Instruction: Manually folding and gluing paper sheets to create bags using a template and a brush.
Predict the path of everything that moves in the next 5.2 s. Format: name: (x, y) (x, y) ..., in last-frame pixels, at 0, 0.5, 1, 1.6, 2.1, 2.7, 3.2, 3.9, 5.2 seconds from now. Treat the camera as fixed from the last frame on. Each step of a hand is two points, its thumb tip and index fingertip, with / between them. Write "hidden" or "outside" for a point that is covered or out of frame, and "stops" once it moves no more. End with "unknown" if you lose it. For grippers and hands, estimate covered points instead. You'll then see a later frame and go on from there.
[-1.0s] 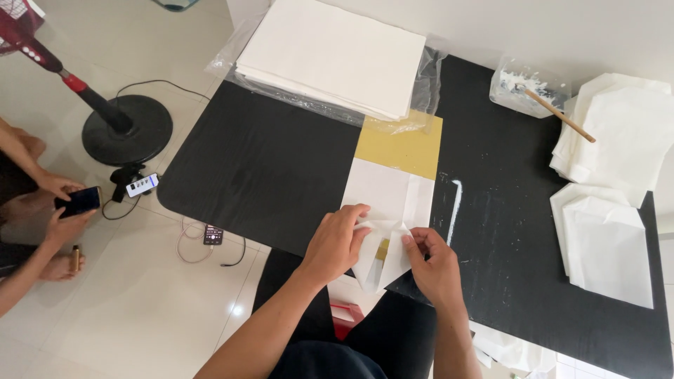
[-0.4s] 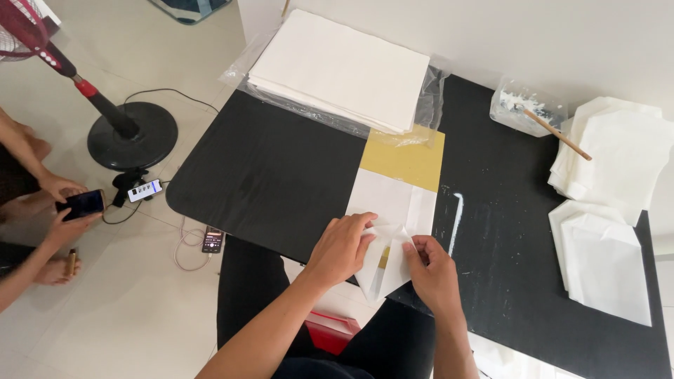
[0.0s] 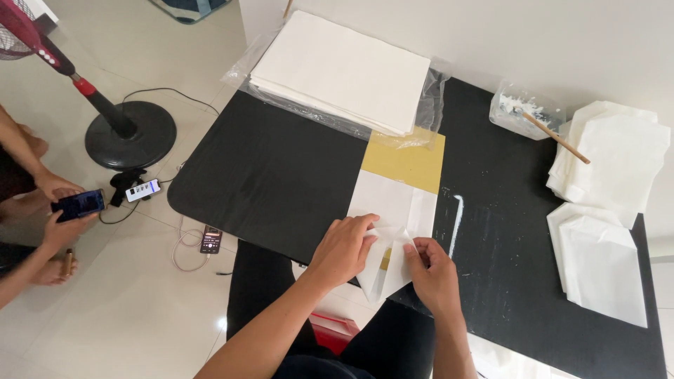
left hand: (372, 239)/(375, 221) (371, 238)/(375, 224) (373, 243)/(385, 230) (380, 248)/(387, 227) (378, 250)/(387, 223) (400, 226)/(392, 227) (400, 227)/(394, 230) (372, 235)/(377, 226) (366, 267)/(377, 247)
right hand: (409, 249)/(410, 248) (411, 252)/(421, 237) (403, 255)/(402, 237) (405, 253)/(407, 234) (398, 252)/(397, 231) (409, 251)/(408, 246) (409, 252)/(412, 243) (400, 247)/(395, 233) (404, 285)/(404, 266)

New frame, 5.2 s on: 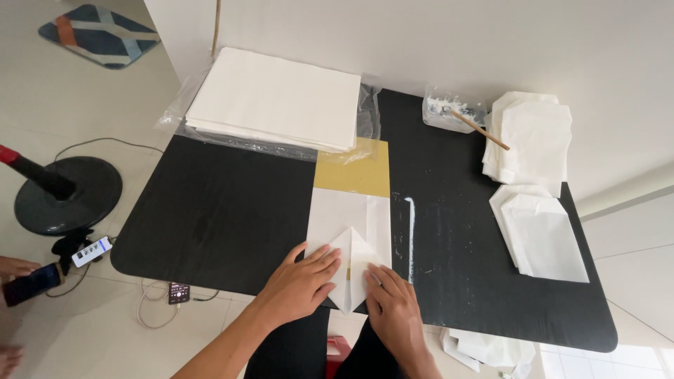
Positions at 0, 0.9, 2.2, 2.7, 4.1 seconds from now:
white folded paper bag: (349, 244) (344, 250) (348, 256) (346, 257) (346, 264)
left hand: (330, 285)/(336, 263) (333, 317)/(340, 304) (341, 287)/(326, 263) (327, 269)/(326, 256) (342, 335)/(342, 291)
right hand: (369, 293)/(366, 275) (352, 325)/(346, 309) (354, 293)/(373, 275) (369, 273)/(367, 263) (375, 319)/(348, 291)

